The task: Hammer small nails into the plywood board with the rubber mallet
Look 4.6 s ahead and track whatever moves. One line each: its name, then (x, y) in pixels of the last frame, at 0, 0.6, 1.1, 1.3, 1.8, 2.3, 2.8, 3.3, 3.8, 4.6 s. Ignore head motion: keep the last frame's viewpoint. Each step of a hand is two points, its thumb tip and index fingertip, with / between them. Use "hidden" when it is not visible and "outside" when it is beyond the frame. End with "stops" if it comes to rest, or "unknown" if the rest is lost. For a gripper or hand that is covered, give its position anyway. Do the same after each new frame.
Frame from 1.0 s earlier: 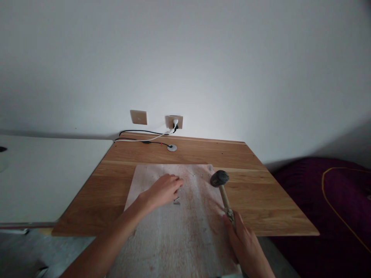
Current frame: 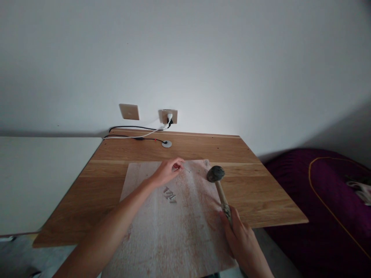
rubber mallet with wooden handle: (221, 195) (222, 195) (222, 195) (222, 195) (221, 195) (221, 195) (222, 195) (222, 195) (221, 193) (200, 189)
left hand: (180, 170)/(185, 164) (180, 172)/(187, 167) (183, 172)/(185, 172) (184, 172)/(184, 173) (185, 173)/(184, 173) (183, 173)/(184, 173) (183, 173)/(184, 174) (182, 173)/(185, 170) (181, 173)/(186, 165) (181, 173)/(186, 164)
right hand: (226, 227)/(219, 213) (226, 222)/(220, 212) (226, 221)/(220, 212) (227, 223)/(219, 212) (231, 225)/(218, 213) (229, 225)/(219, 213) (233, 228)/(219, 213) (232, 225)/(219, 213) (224, 215)/(219, 210) (202, 207)/(200, 206)

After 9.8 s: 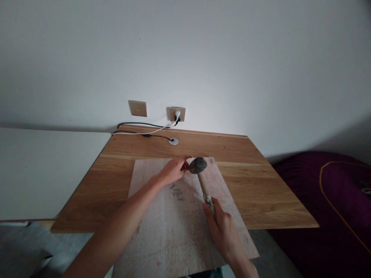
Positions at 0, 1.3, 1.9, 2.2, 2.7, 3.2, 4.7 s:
rubber mallet with wooden handle: (204, 187) (218, 200) (213, 193) (212, 188) (203, 184) (202, 184) (204, 188)
right hand: (206, 204)/(204, 201) (212, 207)/(214, 213) (207, 194)/(214, 208) (206, 189)/(217, 205) (196, 182)/(203, 195) (195, 185)/(207, 201) (197, 189)/(205, 207)

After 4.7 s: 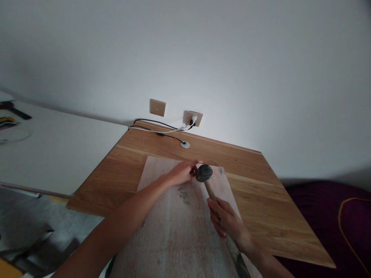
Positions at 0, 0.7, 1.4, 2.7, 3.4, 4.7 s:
rubber mallet with wooden handle: (212, 196) (215, 194) (213, 195) (225, 210) (223, 213) (223, 213)
left hand: (193, 173)/(203, 163) (196, 175)/(204, 162) (194, 174)/(204, 164) (194, 175)/(203, 161) (184, 180)/(192, 177) (185, 175)/(189, 176)
right hand: (204, 195)/(210, 215) (209, 194)/(216, 213) (206, 194)/(212, 214) (220, 212)/(224, 234) (217, 215)/(220, 235) (217, 215)/(219, 234)

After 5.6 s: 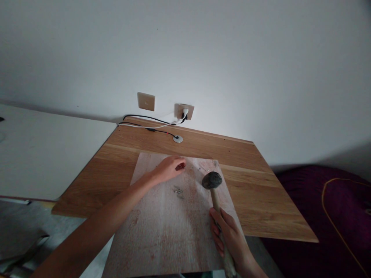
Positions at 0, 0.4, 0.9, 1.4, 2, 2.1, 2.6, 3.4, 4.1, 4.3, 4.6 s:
rubber mallet with wooden handle: (216, 205) (216, 204) (206, 191) (199, 184) (197, 185) (198, 185) (200, 184) (198, 186) stops
left hand: (182, 169)/(183, 169) (183, 169)/(184, 169) (183, 168)/(188, 163) (182, 168)/(189, 158) stops
right hand: (210, 207)/(213, 225) (210, 204)/(213, 220) (200, 190)/(200, 202) (192, 185)/(193, 196) (190, 185)/(188, 196) (191, 185)/(189, 195) (193, 184)/(193, 195) (192, 185)/(190, 196) stops

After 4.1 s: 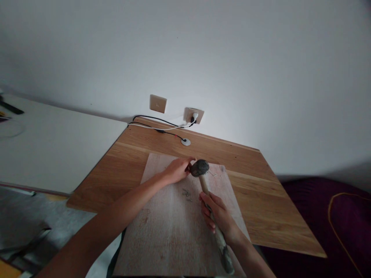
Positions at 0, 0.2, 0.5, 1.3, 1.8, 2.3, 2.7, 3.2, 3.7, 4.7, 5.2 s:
rubber mallet with wooden handle: (205, 191) (206, 191) (207, 191) (205, 191) (206, 191) (207, 190) (207, 191) (226, 213) stops
left hand: (187, 171)/(196, 162) (187, 171)/(197, 162) (188, 171)/(197, 162) (188, 171)/(196, 161) (188, 170)/(197, 161) (189, 171)/(197, 157) (188, 170)/(197, 158) (189, 172)/(197, 160) (187, 191)/(191, 190) (180, 191)/(182, 194) (180, 180)/(184, 183)
right hand: (199, 190)/(197, 202) (199, 191)/(197, 202) (200, 189)/(197, 201) (197, 191)/(196, 202) (199, 189)/(197, 201) (200, 190)/(200, 201) (201, 190)/(200, 201) (222, 214)/(220, 228) (221, 216)/(223, 236) (219, 217)/(219, 233) (218, 218)/(221, 234)

